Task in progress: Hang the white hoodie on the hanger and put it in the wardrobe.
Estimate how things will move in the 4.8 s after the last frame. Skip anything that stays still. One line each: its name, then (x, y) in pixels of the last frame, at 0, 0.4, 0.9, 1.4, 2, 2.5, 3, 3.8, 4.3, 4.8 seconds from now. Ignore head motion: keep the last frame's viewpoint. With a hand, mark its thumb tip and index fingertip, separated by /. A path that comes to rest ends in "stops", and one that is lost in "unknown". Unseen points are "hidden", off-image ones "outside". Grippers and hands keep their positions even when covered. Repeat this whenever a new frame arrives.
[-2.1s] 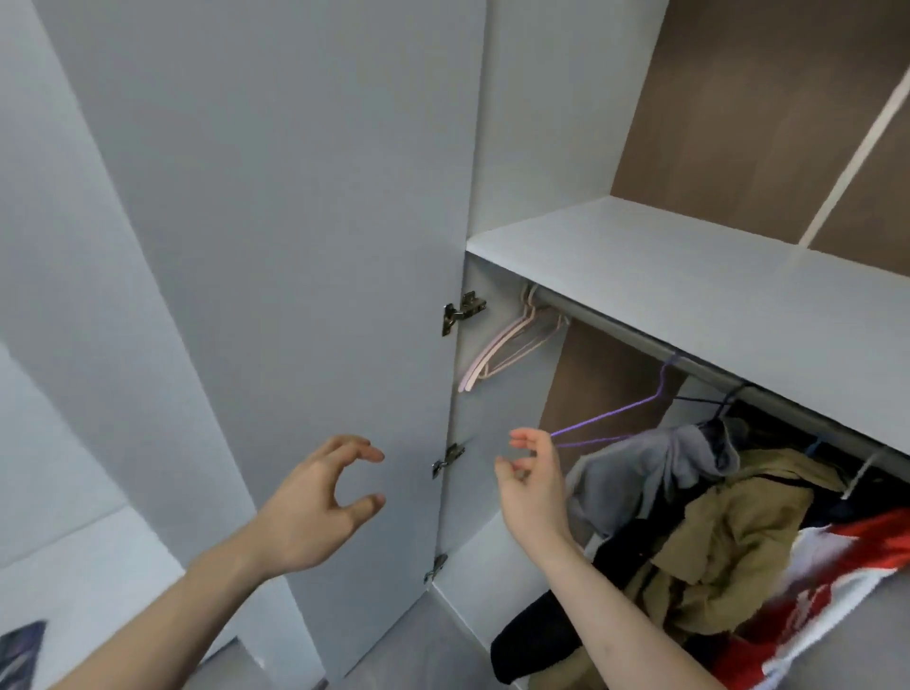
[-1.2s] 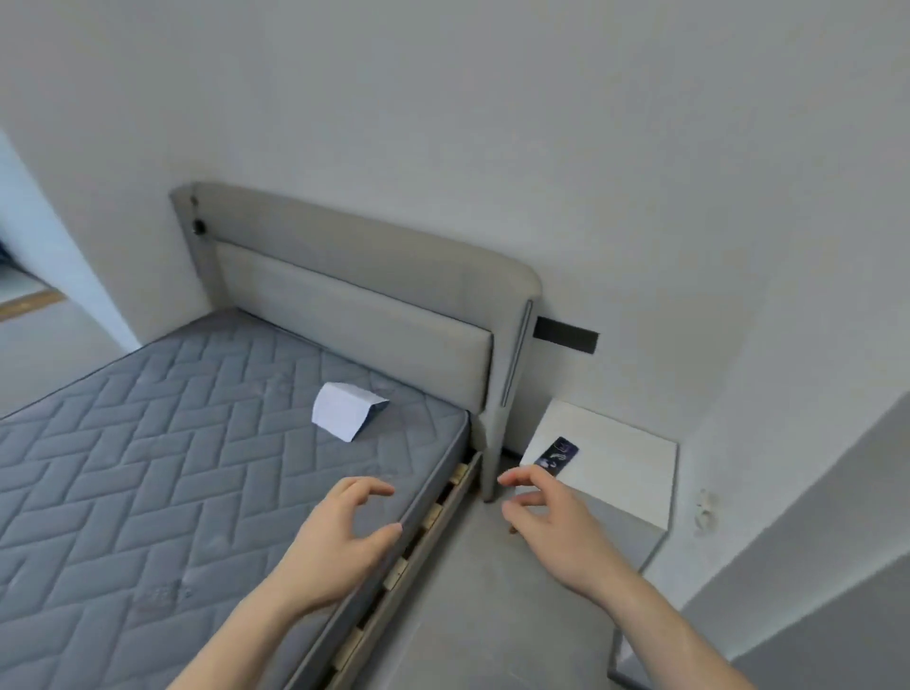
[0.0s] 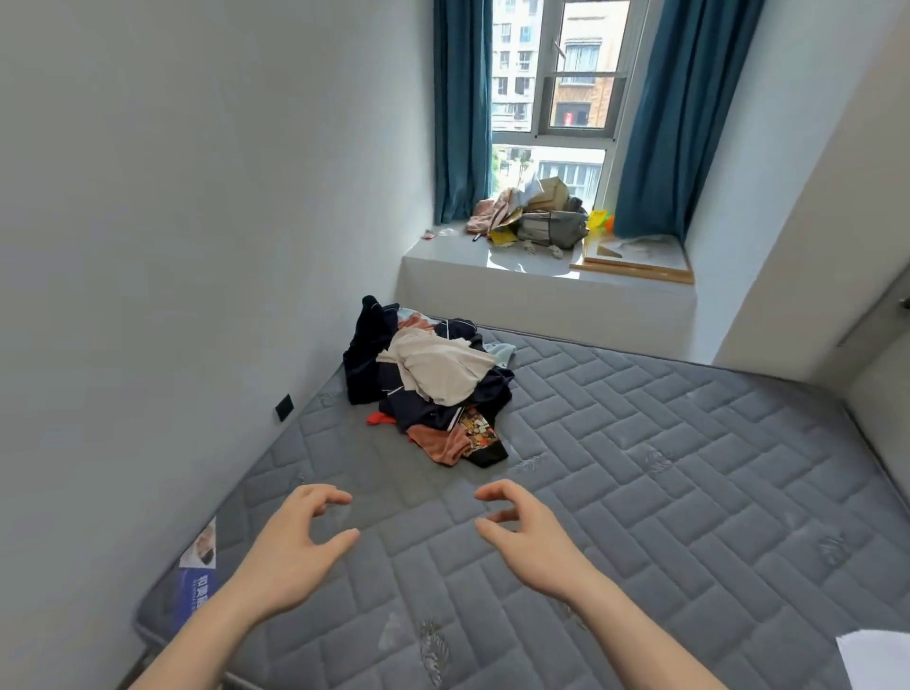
white hoodie with red stripes: (438, 364) (438, 364) (438, 364) (438, 364) (430, 364) (391, 409) (326, 499) (344, 391) (352, 377) (346, 408)
left hand: (354, 535)/(353, 506) (319, 481)/(320, 461) (298, 438)/(304, 428) (329, 481)/(333, 449) (327, 489)/(334, 453) (319, 481)/(320, 465) (306, 506)/(327, 484) (316, 235)/(312, 251) (241, 186)/(249, 195) (254, 468)/(292, 434)
right hand: (476, 517)/(473, 497) (430, 466)/(428, 448) (385, 436)/(394, 417) (400, 443)/(414, 422) (417, 403)/(420, 395) (378, 436)/(376, 442) (340, 408)/(333, 411) (314, 435)/(356, 413) (353, 293)/(332, 296) (331, 265)/(326, 275)

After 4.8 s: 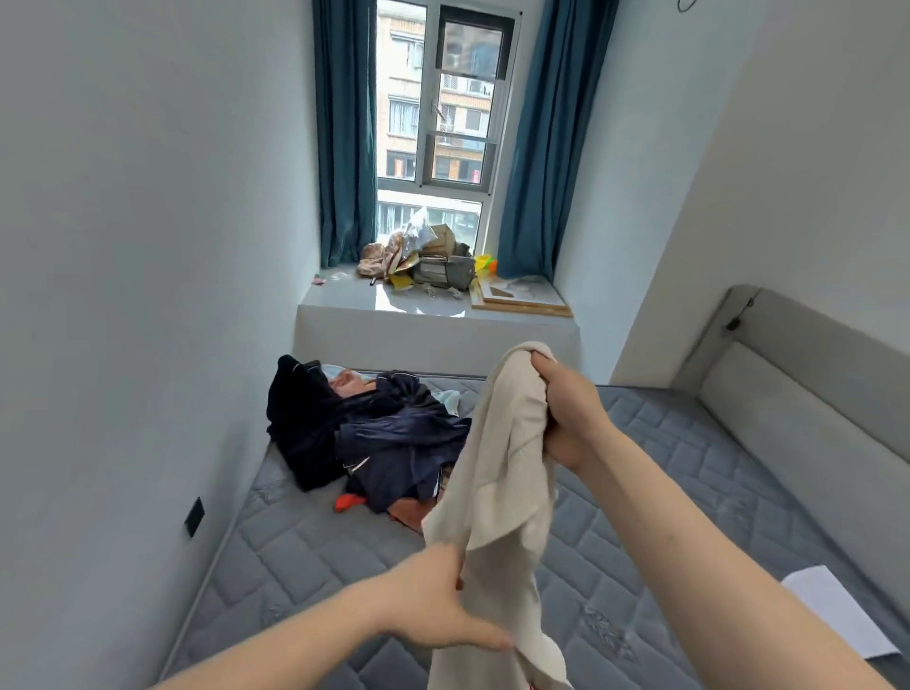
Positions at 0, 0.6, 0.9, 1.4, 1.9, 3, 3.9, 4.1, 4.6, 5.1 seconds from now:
white hoodie with red stripes: (498, 512) (440, 555) (433, 596) (523, 655) (460, 606) (499, 469) (445, 584) (431, 591) (499, 623) (501, 640)
left hand: (513, 633)/(503, 568) (487, 369)/(461, 401) (486, 487)/(440, 463) (451, 680)/(439, 594) (344, 513)/(358, 504) (479, 403)/(448, 358) (474, 415)/(439, 433) (528, 481)/(520, 474) (411, 545)/(407, 545) (384, 601)/(387, 601)
right hand: (526, 356)/(507, 366) (503, 488)/(543, 451) (532, 527)/(510, 529) (496, 513)/(499, 544) (608, 621)/(606, 616) (547, 344)/(527, 345) (516, 533)/(553, 459) (478, 479)/(472, 437) (512, 483)/(520, 498) (612, 518)/(584, 518)

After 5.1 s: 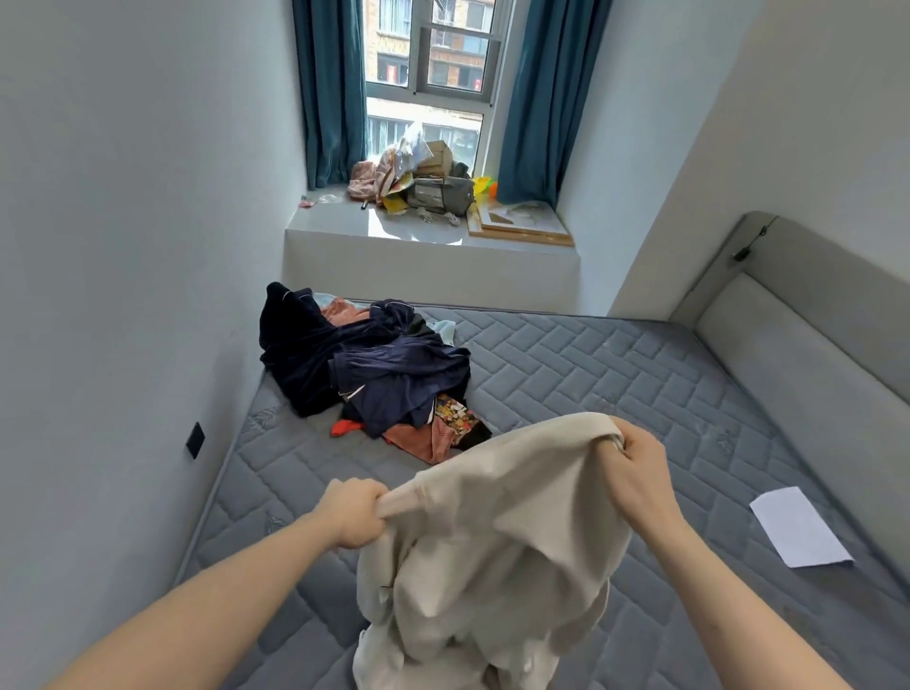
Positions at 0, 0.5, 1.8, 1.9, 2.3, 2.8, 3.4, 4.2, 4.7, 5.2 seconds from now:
white hoodie with red stripes: (491, 555) (468, 531) (701, 518) (722, 544) outside outside hidden hidden hidden hidden
left hand: (378, 520)/(381, 520) (447, 396)/(456, 399) (611, 368)/(596, 381) (654, 405)/(619, 393) (884, 447)/(869, 451) outside unknown
right hand: (608, 446)/(579, 445) (553, 503)/(584, 454) outside outside outside unknown

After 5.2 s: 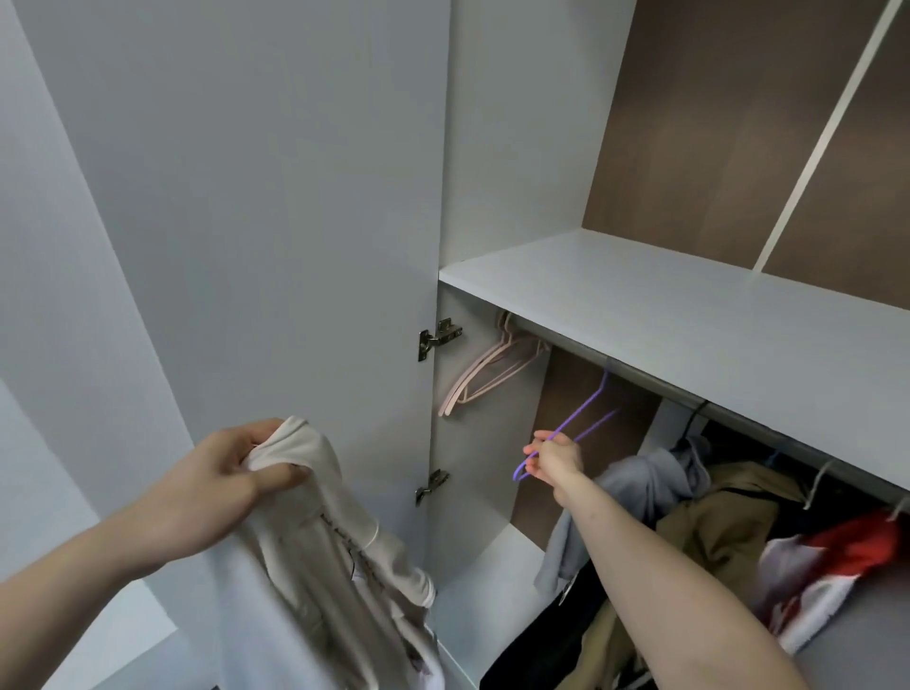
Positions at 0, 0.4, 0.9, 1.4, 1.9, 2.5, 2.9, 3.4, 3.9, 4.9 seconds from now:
white hoodie with red stripes: (327, 576) outside outside outside hidden hidden outside outside outside outside
purple hanger: (576, 421) (485, 459) outside outside outside outside outside outside outside (391, 543)
left hand: (303, 470)/(317, 461) (140, 597)/(156, 602) outside outside unknown
right hand: (537, 451)/(533, 439) (482, 543)/(461, 542) outside outside outside outside outside (151, 536)/(179, 498) unknown

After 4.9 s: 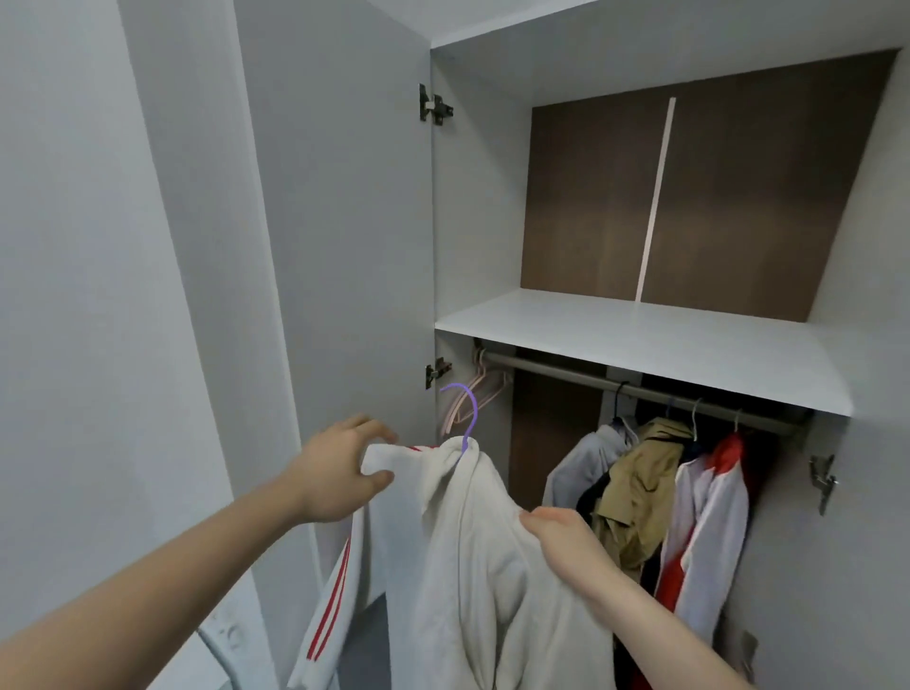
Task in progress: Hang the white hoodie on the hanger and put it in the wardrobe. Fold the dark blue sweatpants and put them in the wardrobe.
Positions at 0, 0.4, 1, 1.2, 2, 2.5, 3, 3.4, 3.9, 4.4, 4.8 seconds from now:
white hoodie with red stripes: (476, 576) (512, 513) (532, 480) (534, 471) (545, 493) (536, 460) (536, 460) hidden hidden hidden hidden
purple hanger: (469, 427) (538, 393) (580, 382) (596, 384) hidden hidden hidden hidden hidden hidden hidden
left hand: (394, 464)/(397, 432) (433, 384)/(434, 360) (501, 349)/(506, 322) (491, 344)/(504, 321) (476, 344)/(494, 320) (472, 361)/(492, 323) (311, 541)/(317, 507) outside unknown
right hand: (522, 513)/(540, 540) (553, 476)/(543, 484) (558, 443)/(558, 428) (569, 416)/(580, 425) (556, 463)/(567, 458) (485, 440)/(486, 422) (366, 477)/(357, 469) outside unknown

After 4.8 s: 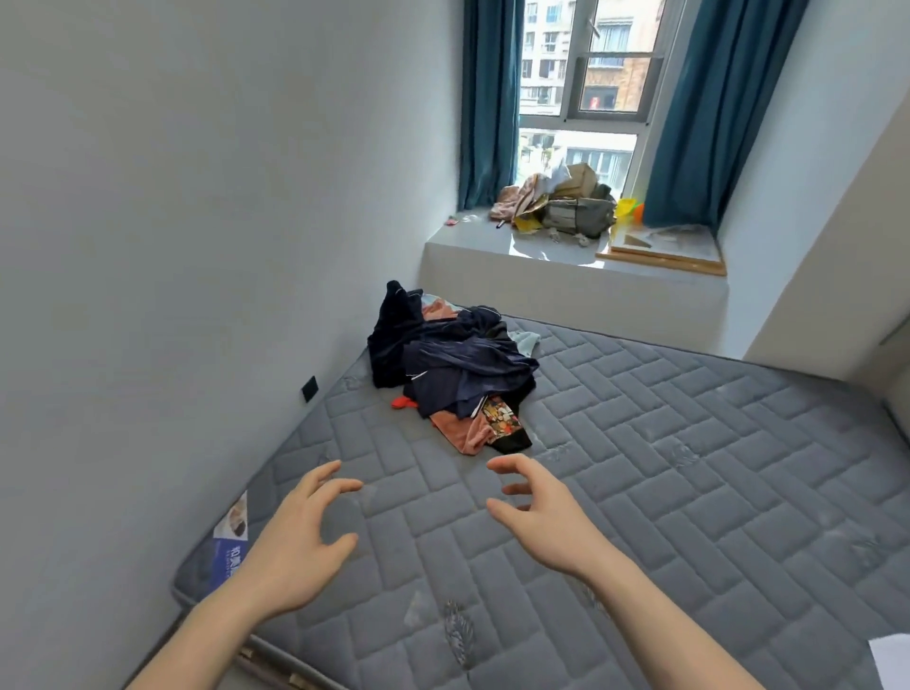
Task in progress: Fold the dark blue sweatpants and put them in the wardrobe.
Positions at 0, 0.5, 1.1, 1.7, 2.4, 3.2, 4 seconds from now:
dark blue sweatpants with white stripe: (466, 373) (466, 373) (466, 373) (461, 376) (433, 412) (317, 395) (360, 402)
left hand: (354, 540)/(366, 493) (320, 421)/(333, 396) (352, 449)/(355, 422) (360, 468)/(365, 428) (351, 472)/(353, 446) (294, 447)/(289, 458) (295, 386)/(309, 364)
right hand: (490, 501)/(488, 468) (419, 411)/(422, 388) (413, 438)/(422, 420) (419, 412)/(433, 400) (384, 492)/(385, 503) (314, 422)/(290, 435) (362, 334)/(351, 340)

